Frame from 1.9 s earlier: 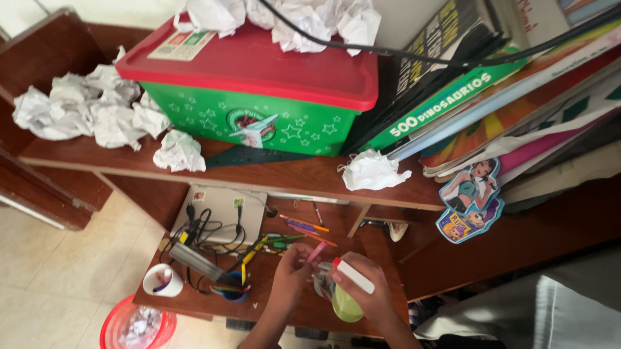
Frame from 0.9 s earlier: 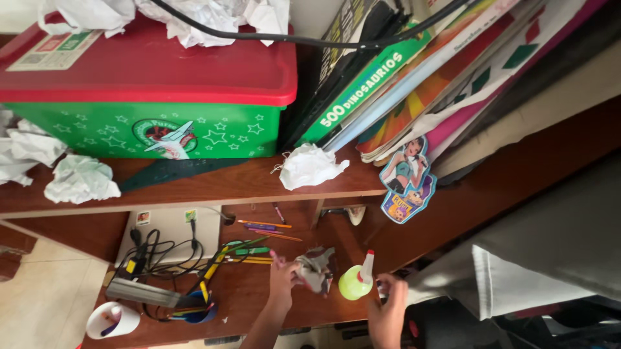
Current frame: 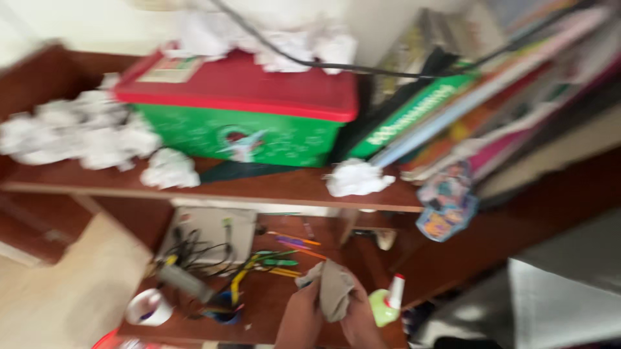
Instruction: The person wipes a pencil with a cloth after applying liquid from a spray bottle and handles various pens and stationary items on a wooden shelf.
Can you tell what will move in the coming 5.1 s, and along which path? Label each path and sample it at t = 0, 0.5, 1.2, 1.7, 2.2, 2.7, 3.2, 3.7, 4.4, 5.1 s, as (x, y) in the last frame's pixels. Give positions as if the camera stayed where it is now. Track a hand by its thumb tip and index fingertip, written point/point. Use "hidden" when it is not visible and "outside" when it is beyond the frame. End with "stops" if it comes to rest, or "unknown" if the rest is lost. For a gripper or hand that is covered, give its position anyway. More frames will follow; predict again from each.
grey patterned cloth: (331, 288) (374, 292) (347, 292) (337, 300) (333, 309) (324, 314) (315, 323) (299, 313) (313, 297) (332, 319)
pink pen: (331, 273) (355, 293) (316, 288) (314, 287) (313, 287) (311, 290) (301, 294) hidden hidden hidden
left hand: (324, 296)/(327, 273) (346, 299)/(345, 315) (315, 306)/(310, 309) (314, 303)/(327, 284) (328, 314)/(320, 300) (309, 312)/(307, 305) (306, 296)/(306, 295) (279, 295)/(281, 299) (226, 294)/(226, 295) (223, 293)/(223, 292)
right hand: (347, 283)/(340, 269) (371, 290)/(360, 286) (360, 290)/(345, 278) (347, 306)/(342, 285) (338, 307)/(339, 291) (330, 301)/(322, 289) (317, 315)/(318, 309) (301, 302)/(306, 299) (312, 298)/(316, 286) (283, 283)/(283, 274)

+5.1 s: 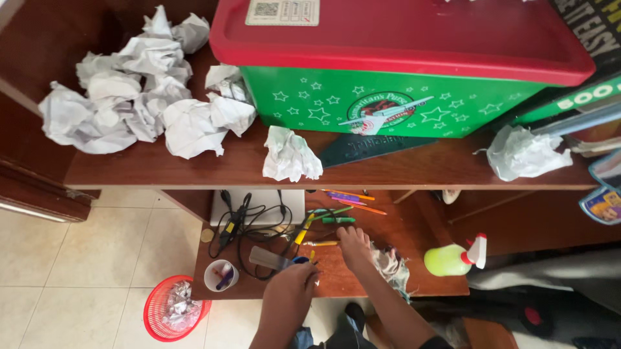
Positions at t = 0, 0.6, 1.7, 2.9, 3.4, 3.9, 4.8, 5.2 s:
yellow-green spray bottle: (451, 259) (451, 259) (446, 280) (511, 327) (489, 308) (454, 264) (458, 268) (458, 268)
grey patterned cloth: (391, 269) (391, 269) (391, 269) (391, 269) (391, 269) (391, 269) (427, 249) (416, 268)
yellow pencil: hidden hidden (407, 233) (421, 220) (410, 219) (380, 251) (402, 215) (422, 230)
left hand: (316, 273)/(313, 270) (361, 268)/(361, 242) (420, 274)/(425, 262) (452, 244)/(453, 230) (439, 240)/(434, 224) (382, 275)/(383, 258) (449, 248)/(442, 237) (442, 266)/(446, 245)
right hand: (341, 242)/(340, 233) (375, 256)/(373, 247) (449, 275)/(445, 260) (492, 302)/(487, 297) (482, 280)/(478, 272) (445, 263)/(465, 239) (413, 263)/(403, 249) (443, 258)/(425, 251)

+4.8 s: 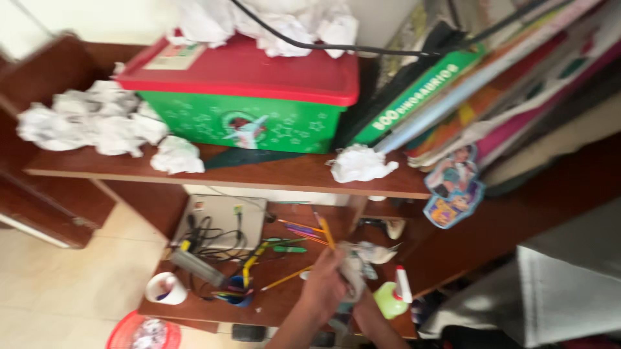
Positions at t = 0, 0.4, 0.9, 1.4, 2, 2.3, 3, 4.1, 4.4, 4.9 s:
grey patterned cloth: (357, 271) (345, 289) (389, 260) (373, 258) (330, 238) (322, 231) (281, 270) (283, 273) (268, 280) (280, 288)
yellow pencil: (328, 236) (336, 246) (354, 264) (356, 264) (321, 248) (315, 243) (301, 240) (304, 253) (263, 246) (262, 255)
left hand: (344, 256)/(344, 249) (324, 266)/(330, 249) (340, 284)/(345, 265) (338, 279)/(337, 270) (307, 266)/(309, 258) (302, 267)/(303, 251) (274, 271)/(278, 282) (249, 272)/(259, 276) (254, 250)/(259, 250) (241, 235)/(250, 248)
right hand: (347, 286)/(343, 274) (360, 275)/(345, 269) (394, 262)/(381, 244) (387, 254)/(370, 243) (345, 243)/(335, 225) (337, 232)/(335, 224) (288, 256)/(291, 258) (298, 283)/(293, 272) (280, 286)/(291, 269) (302, 295)/(306, 287)

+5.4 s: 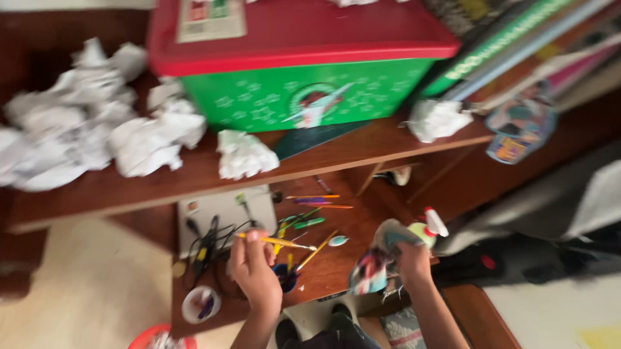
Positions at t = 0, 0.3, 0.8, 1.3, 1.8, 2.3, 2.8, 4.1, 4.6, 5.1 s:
yellow-green spray bottle: (424, 232) (424, 232) (424, 232) (424, 232) (424, 232) (410, 233) (425, 258) (430, 229) stops
grey patterned cloth: (383, 254) (372, 257) (359, 245) (364, 248) (369, 255) (369, 255) (369, 255) (369, 255) (373, 258) (377, 248)
yellow pencil: (278, 241) (262, 259) (288, 262) hidden hidden hidden hidden hidden hidden hidden
yellow pencil: (316, 251) (316, 251) (316, 251) (316, 251) (325, 239) (326, 228) (389, 209) (363, 256) (365, 248) (339, 208)
left hand: (252, 233)/(264, 236) (255, 263)/(255, 261) (282, 284)/(277, 285) (341, 273)/(344, 264) (326, 266)/(321, 256) (339, 256)/(335, 242) (386, 240)/(381, 214) (359, 273)/(351, 259) (367, 269)/(358, 258) (343, 227)/(348, 227)
right hand: (399, 243)/(399, 237) (344, 263)/(346, 262) (352, 263)/(364, 250) (370, 271)/(369, 268) (414, 256)/(431, 233) (401, 232)/(396, 223) (406, 250)/(405, 245) (408, 246)/(410, 239) (378, 271)/(378, 273) (408, 263)/(395, 252)

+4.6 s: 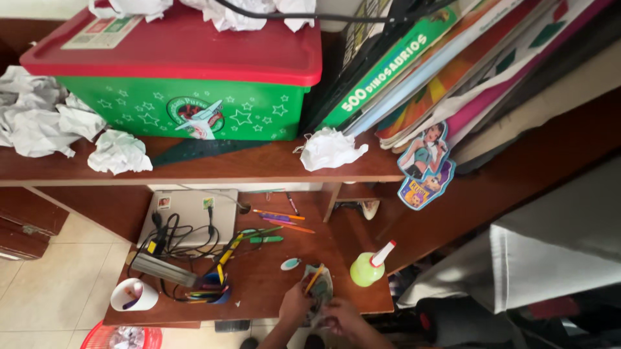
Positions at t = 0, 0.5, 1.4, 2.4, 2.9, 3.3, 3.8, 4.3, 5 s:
grey patterned cloth: (318, 291) (306, 280) (292, 293) (295, 287) (293, 275) (293, 274) (307, 276) (333, 269) (328, 271)
yellow pencil: (313, 279) (275, 231) (289, 267) (326, 259) (334, 248) (330, 248) (303, 263) (263, 294) (183, 296)
left hand: (312, 301)/(308, 288) (277, 252)/(282, 252) (270, 282)/(276, 267) (285, 291)/(283, 307) (285, 272)/(287, 292) (274, 281)/(270, 299) (283, 297)/(287, 313) (247, 311)/(252, 319) (174, 302)/(169, 304)
right hand: (322, 306)/(321, 309) (342, 304)/(335, 289) (305, 298)/(290, 281) (305, 279)/(298, 274) (289, 276)/(285, 279) (302, 268)/(293, 265) (308, 275)/(301, 274) (346, 257)/(339, 255) (256, 319)/(254, 311)

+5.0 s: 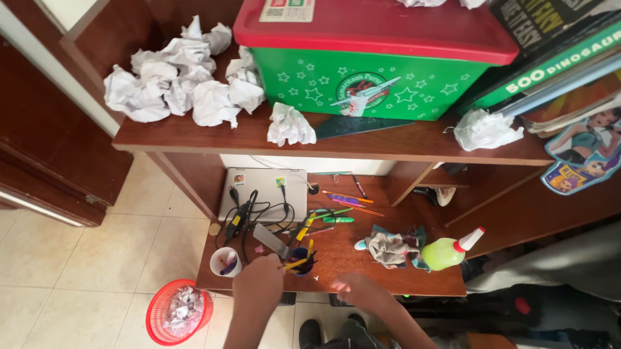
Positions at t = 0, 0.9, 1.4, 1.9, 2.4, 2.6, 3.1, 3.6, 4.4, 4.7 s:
yellow-green spray bottle: (445, 252) (445, 252) (445, 252) (445, 252) (445, 252) (445, 252) (445, 252) (465, 252) (517, 300) (512, 300)
yellow pencil: (294, 264) (313, 247) hidden hidden hidden hidden hidden hidden hidden hidden
white and teal oval correction tape: (361, 244) (361, 244) (361, 244) (359, 246) (356, 248) (371, 249) (387, 264) (416, 258) (425, 246) (432, 249)
left hand: (284, 269)/(277, 270) (305, 258)/(305, 261) (298, 262)/(299, 262) (287, 271)/(291, 267) (334, 250)/(327, 232) (365, 254)/(363, 245) (384, 259)/(381, 253) (416, 259)/(410, 246) (425, 256)/(421, 242) (432, 256)/(426, 242)
right hand: (341, 294)/(336, 286) (349, 318)/(341, 307) (367, 268)/(358, 251) (366, 264)/(359, 254) (362, 258)/(362, 254) (382, 262)/(376, 257) (430, 281)/(426, 268) (441, 253)/(468, 232) (454, 281)/(448, 278) (452, 281)/(447, 276)

